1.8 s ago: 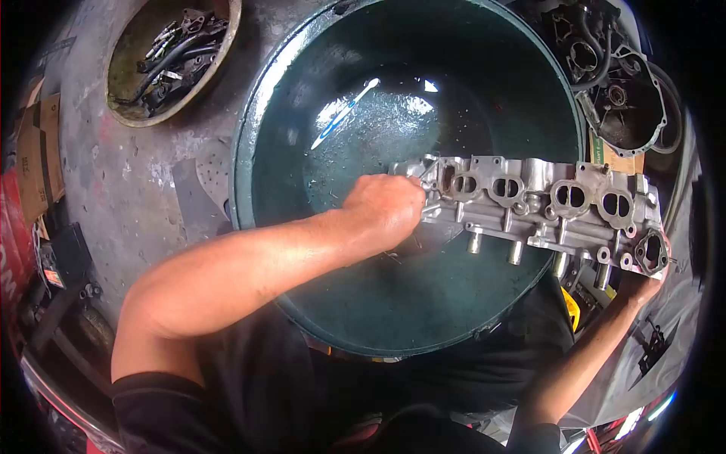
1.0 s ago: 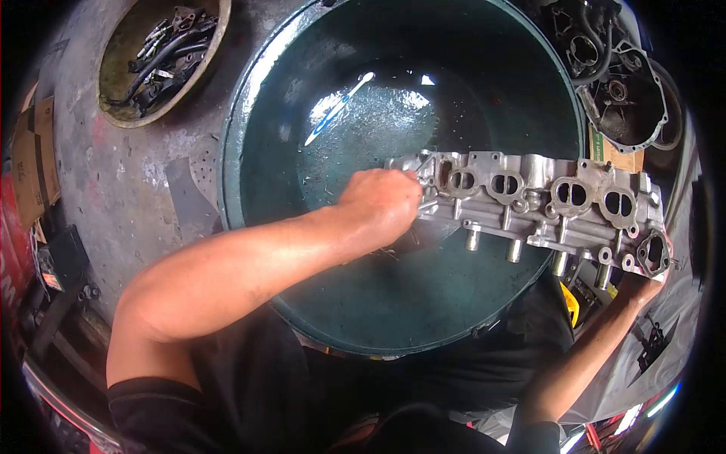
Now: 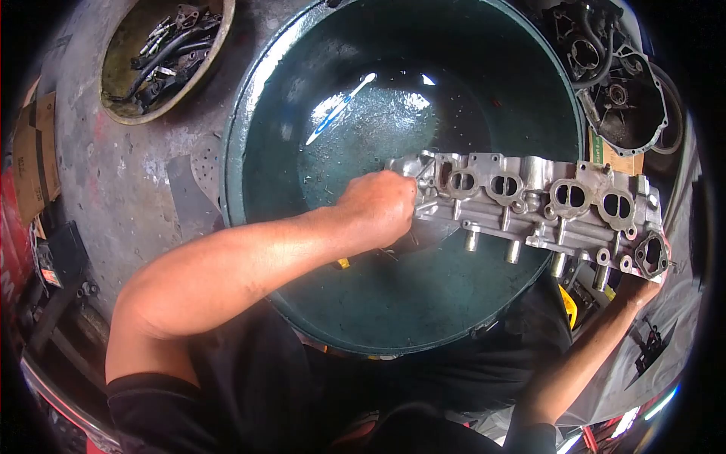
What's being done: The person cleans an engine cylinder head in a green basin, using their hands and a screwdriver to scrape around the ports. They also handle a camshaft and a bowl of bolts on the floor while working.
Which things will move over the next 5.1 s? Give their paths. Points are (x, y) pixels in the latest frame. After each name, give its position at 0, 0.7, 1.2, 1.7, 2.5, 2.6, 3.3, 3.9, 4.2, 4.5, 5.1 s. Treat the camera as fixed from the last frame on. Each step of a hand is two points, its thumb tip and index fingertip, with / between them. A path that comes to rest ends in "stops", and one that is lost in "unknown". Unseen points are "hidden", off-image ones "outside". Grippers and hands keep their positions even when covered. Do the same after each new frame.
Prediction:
aluminium cylinder head: (532, 209) (532, 207) (532, 208) (534, 200) (595, 283) (598, 287) (609, 246) (580, 236) (574, 236) (580, 232) (602, 280)
yellow and black screwdriver: (416, 176) (426, 167) (432, 188) (411, 179) (345, 169) stops
blue and white toothbrush: (340, 109) (340, 109) (340, 109) (340, 109) (340, 109) (340, 109) (340, 109) (340, 109) (340, 109) (332, 146) (319, 214)
left hand: (398, 209)/(404, 197) (402, 197)/(410, 174) (408, 222)/(418, 190) (389, 186)/(384, 175) (382, 256)/(389, 239) (407, 268)/(418, 252) (367, 240)/(388, 229) (450, 148)/(474, 153) (460, 141)/(477, 127) (397, 109)/(400, 80) (319, 175)/(310, 138)
right hand: (643, 248)/(652, 236) (642, 245)/(652, 232) (645, 246)/(653, 233) (645, 239)/(653, 223) (664, 258)/(656, 247) (664, 264)/(656, 253) (657, 244)/(654, 228) (650, 281)/(642, 270) (648, 285)/(640, 272) (648, 267)/(648, 247) (657, 271)/(653, 267)

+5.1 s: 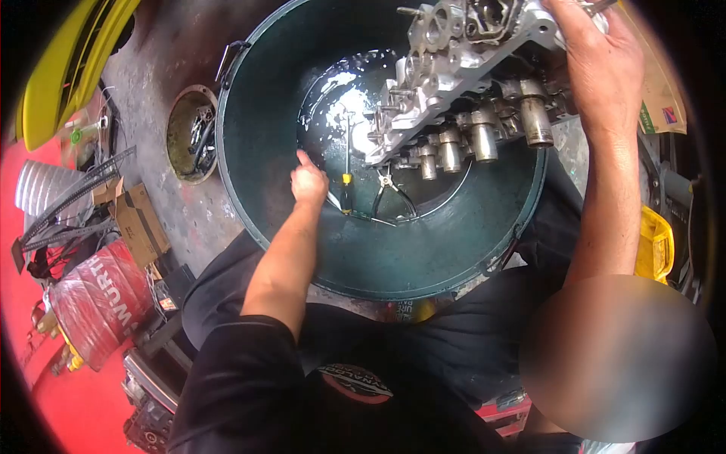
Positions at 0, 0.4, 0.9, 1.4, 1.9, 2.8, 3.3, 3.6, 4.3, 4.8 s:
aluminium cylinder head: (465, 85) (457, 73) (505, 85) (448, 103) (422, 96) (376, 175) (400, 119) (440, 100) (451, 105) (485, 134)
yellow and black screwdriver: (346, 176) (346, 176) (346, 176) (346, 176) (346, 176) (346, 176) (346, 176) (333, 171) (307, 163) (309, 167)
blue and white toothbrush: (332, 200) (346, 209) hidden hidden hidden (321, 188) (321, 188) (321, 188) hidden hidden
black-handled pliers: (390, 192) (390, 192) hidden hidden hidden (372, 180) (357, 191) stops
left hand: (317, 171)/(299, 150) (329, 180)/(326, 174) (453, 219)/(460, 204) (476, 120)/(473, 110) (468, 129)/(463, 110) (376, 228)/(386, 219) (316, 173)/(316, 169) (362, 179)/(358, 175) (324, 179)/(326, 177) (318, 98)/(324, 76)
right hand: outside outside (333, 24)/outside (274, 104)/(284, 48) (258, 145)/(248, 105) (319, 76)/(342, 60) (490, 18)/(467, 11) (607, 47)/(580, 16) (629, 78)/(604, 46) (669, 177)/(642, 144)

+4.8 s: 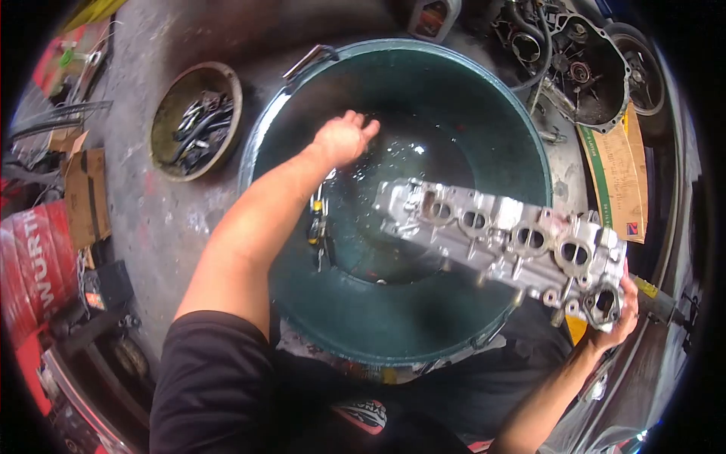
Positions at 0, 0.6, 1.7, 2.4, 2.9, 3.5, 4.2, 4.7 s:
aluminium cylinder head: (510, 244) (514, 240) (555, 206) (507, 172) (522, 177) (513, 150) (489, 166) (508, 195)
left hand: (360, 147)/(373, 127) (378, 155)/(383, 134) (577, 136)/(563, 103) (545, 73)/(531, 37) (602, 172)/(579, 136) (590, 163)/(564, 109) (557, 138)/(533, 91) (574, 173)/(563, 134)
right hand: (631, 303)/(619, 280) (623, 296)/(628, 275) (593, 200)/(586, 177) (648, 247)/(642, 200) (544, 359)/(543, 351) (407, 376)/(412, 375) (404, 382)/(405, 378) (399, 383)/(405, 376)

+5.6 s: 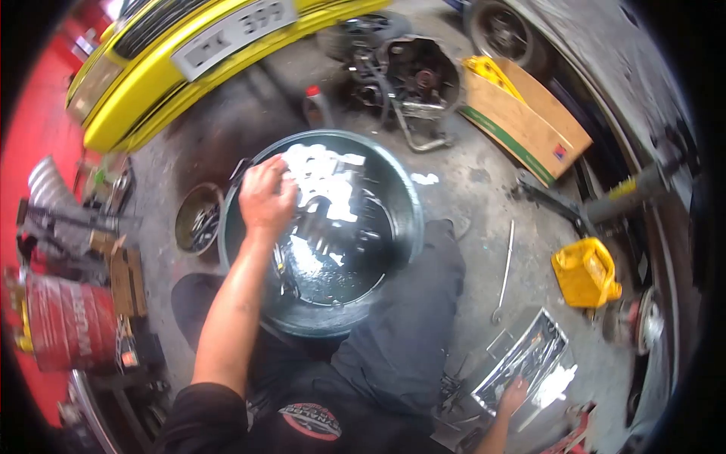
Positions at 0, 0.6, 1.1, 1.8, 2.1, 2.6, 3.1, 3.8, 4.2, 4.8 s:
aluminium cylinder head: (323, 199) (297, 213) (286, 214) (274, 207) (294, 184) (284, 214) (285, 218) (283, 217) (284, 222) (357, 206)
left hand: (287, 179)/(284, 163) (294, 192)/(276, 183) (295, 187)/(297, 188) (226, 176)/(222, 175) (259, 174)/(246, 174) (250, 200)/(244, 194) (281, 219)/(271, 200) (300, 228)/(277, 196) (311, 243)/(286, 196) (359, 245)/(352, 195)
right hand: (519, 375)/(519, 382) (369, 176)/(379, 143) (297, 136)/(298, 133) (253, 173)/(267, 161) (261, 172)/(275, 158) (263, 166)/(277, 150) (282, 186)/(282, 165) (309, 172)/(304, 156) (286, 167)/(300, 160) (429, 157)/(441, 139)

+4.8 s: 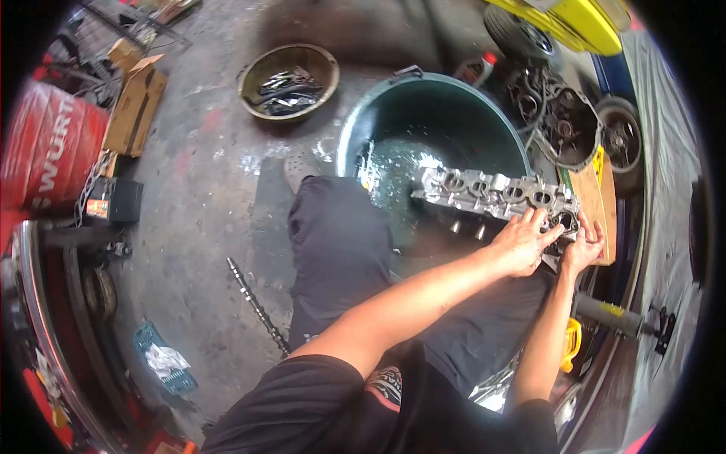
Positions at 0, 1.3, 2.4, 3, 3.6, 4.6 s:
aluminium cylinder head: (499, 199) (519, 205) (516, 206) (513, 207) (520, 206) (529, 201)
yellow and black screwdriver: hidden (394, 138) (531, 216) (533, 228) (535, 224) (402, 206)
left hand: (536, 260)/(559, 227) (403, 145)/(398, 148) (509, 219)/(539, 207) (512, 227)/(543, 218) (518, 229)/(545, 217) (570, 232)/(575, 225)

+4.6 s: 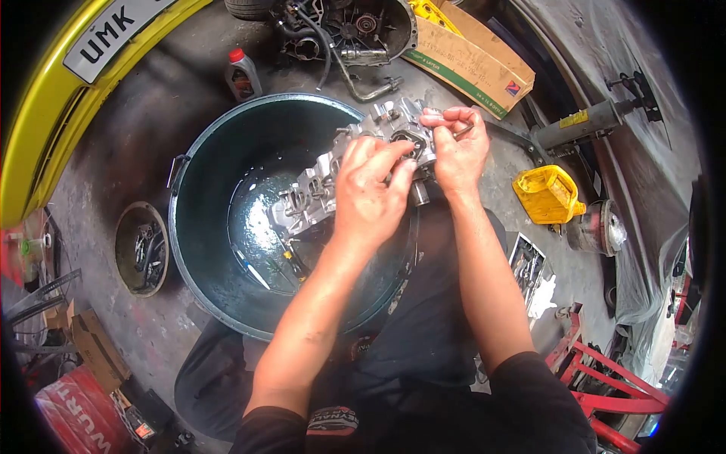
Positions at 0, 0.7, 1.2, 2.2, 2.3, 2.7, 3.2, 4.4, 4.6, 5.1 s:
aluminium cylinder head: (346, 170) (357, 169) (385, 166) (360, 180) (359, 181) (354, 186) (353, 189) (354, 186) (354, 183) (360, 185)
left hand: (407, 166)/(406, 150) (430, 175)/(433, 171) (368, 178)/(365, 173) (438, 175)/(436, 180) (437, 174)/(432, 180) (437, 177)/(436, 182) (437, 173)/(432, 170) (443, 179)/(433, 188) (436, 195)/(430, 198) (264, 262)/(262, 262)
right hand: (440, 128)/(445, 114) (453, 139)/(461, 125) (455, 141)/(462, 127) (455, 142)/(463, 127) (456, 141)/(463, 127) (454, 140)/(462, 127) (458, 131)/(467, 123) (456, 140)/(466, 126) stops

